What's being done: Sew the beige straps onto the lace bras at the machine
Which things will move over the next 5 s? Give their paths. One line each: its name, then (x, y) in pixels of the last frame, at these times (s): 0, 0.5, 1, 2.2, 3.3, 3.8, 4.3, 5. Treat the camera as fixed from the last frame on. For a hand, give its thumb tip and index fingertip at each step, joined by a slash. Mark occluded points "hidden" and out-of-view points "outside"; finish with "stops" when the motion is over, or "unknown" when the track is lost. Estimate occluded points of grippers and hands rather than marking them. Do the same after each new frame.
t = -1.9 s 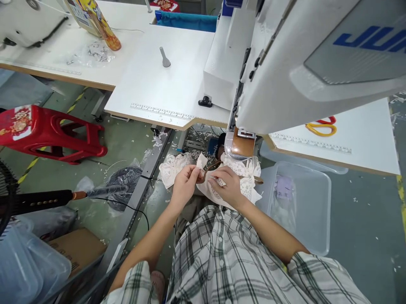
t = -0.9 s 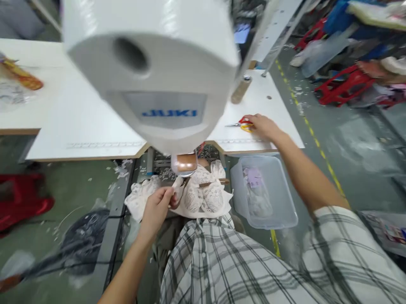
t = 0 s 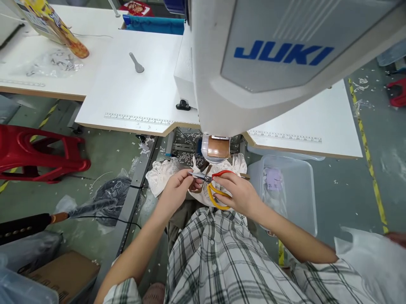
red and yellow scissors: (216, 186) (222, 191) (215, 190) (293, 117) stops
white lace bra with beige straps: (209, 190) (208, 188) (207, 189) (223, 193) (235, 158) stops
left hand: (198, 175)/(199, 178) (193, 171)/(191, 180) (199, 173)/(196, 179) (217, 181)/(213, 185) (218, 145)/(212, 147) stops
right hand: (216, 192)/(212, 179) (224, 196)/(218, 182) (213, 195)/(210, 181) (232, 198)/(222, 182) unknown

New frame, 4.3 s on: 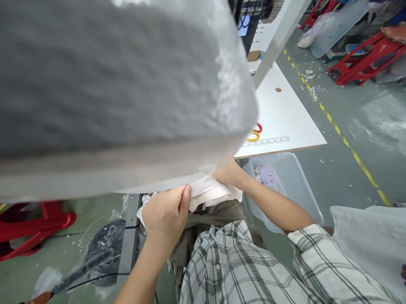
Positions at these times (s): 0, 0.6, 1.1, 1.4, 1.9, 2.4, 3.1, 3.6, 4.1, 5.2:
white lace bra with beige straps: (208, 191) (206, 193) (202, 194) (200, 195) (203, 205) (214, 212) (234, 238) (224, 207) (210, 247) (181, 227)
left hand: (185, 187)/(185, 184) (182, 189)/(183, 185) (174, 189)/(178, 187) (170, 190)/(175, 186) (174, 195)/(179, 189) (205, 226)/(205, 221) outside (215, 227)/(203, 205) (190, 229)/(199, 229) (112, 226)/(121, 234)
right hand: (192, 157)/(193, 158) (193, 158)/(192, 160) (193, 160)/(190, 160) (193, 160)/(190, 161) (202, 172)/(204, 176) (221, 252)/(219, 252) (230, 208)/(223, 197) (241, 236)/(252, 235) (220, 241)/(224, 239) (199, 225)/(197, 225)

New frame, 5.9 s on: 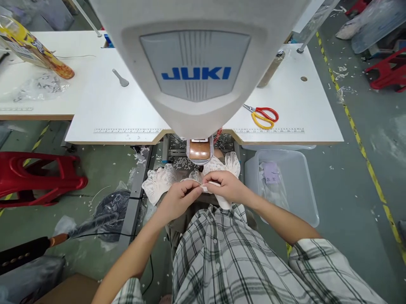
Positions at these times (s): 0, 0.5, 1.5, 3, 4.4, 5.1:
white lace bra with beige straps: (213, 187) (213, 179) (200, 183) (214, 180) (223, 178) (221, 182)
left hand: (202, 187)/(200, 197) (205, 182)/(201, 182) (218, 188)/(218, 184) (222, 181)/(218, 174) (230, 178)/(224, 179) (176, 182)/(194, 159)
right hand: (204, 185)/(204, 189) (211, 173)/(212, 177) (210, 195)/(214, 197) (223, 181)/(223, 185) (231, 181)/(227, 183) (233, 174)/(227, 174)

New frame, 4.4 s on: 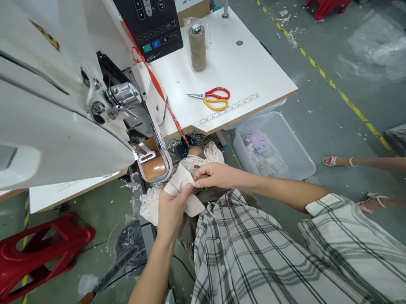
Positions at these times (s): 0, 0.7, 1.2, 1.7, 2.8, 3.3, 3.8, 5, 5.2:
white lace bra with beige straps: (187, 186) (172, 200) (140, 187) (143, 182) (146, 182) (153, 179) (154, 178) (152, 179) (162, 184)
left hand: (192, 183)/(190, 185) (126, 222)/(144, 184) (161, 198)/(148, 181) (157, 190)/(152, 171) (151, 188)/(151, 171) (156, 178)/(144, 168) (156, 177)/(143, 166) (164, 185)/(121, 170) (191, 196)/(152, 183)
right hand: (195, 186)/(194, 188) (170, 192)/(170, 191) (150, 171)/(155, 165) (144, 165)/(144, 166) (145, 147)/(139, 133) (140, 141)/(131, 138) (139, 140)/(131, 137) (158, 157)/(163, 154) (163, 175)/(170, 172)

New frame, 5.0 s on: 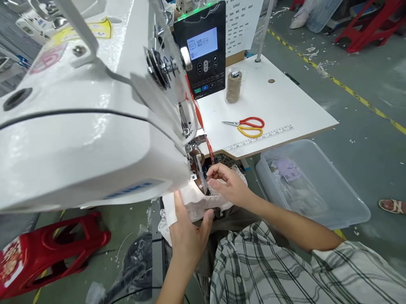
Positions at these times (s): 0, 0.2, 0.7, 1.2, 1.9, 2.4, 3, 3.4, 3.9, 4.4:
red and yellow scissors: (247, 127) (247, 127) (247, 127) (247, 127) (247, 127) (245, 128) (233, 215) (236, 218) (222, 223) (235, 214)
white lace bra with beige straps: (198, 201) (206, 208) (235, 205) (219, 203) (220, 196) (217, 201) (204, 211) (204, 213) (200, 213) (198, 215)
left hand: (206, 208)/(175, 188) (229, 224)/(202, 206) (216, 230)/(222, 218) (216, 213)/(219, 224) (212, 211)/(214, 222) (203, 210)/(207, 211) (194, 212)/(198, 216) (194, 217)/(198, 219) (191, 216)/(195, 225) (186, 216)/(189, 227)
right hand: (206, 182)/(207, 178) (209, 200)/(212, 197) (231, 203)/(237, 209) (219, 212)/(220, 215) (214, 215)/(211, 217) (247, 129)/(244, 128) (229, 223)/(221, 213) (233, 225)/(223, 216) (221, 235)/(212, 219) (230, 219)/(223, 210)

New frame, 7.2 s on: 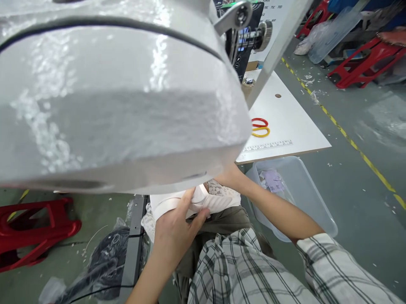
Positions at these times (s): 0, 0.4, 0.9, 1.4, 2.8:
white lace bra with beige straps: (198, 200) (199, 199) (204, 197) (204, 201) (216, 220)
left hand: (202, 205)/(191, 183) (202, 206)/(191, 183) (205, 206)/(195, 186) (200, 203)/(181, 184) (230, 242)/(207, 215)
right hand: (198, 161)/(198, 164) (198, 161)/(197, 163) (202, 162)/(202, 162) (218, 180)/(219, 180) (221, 208)/(217, 210)

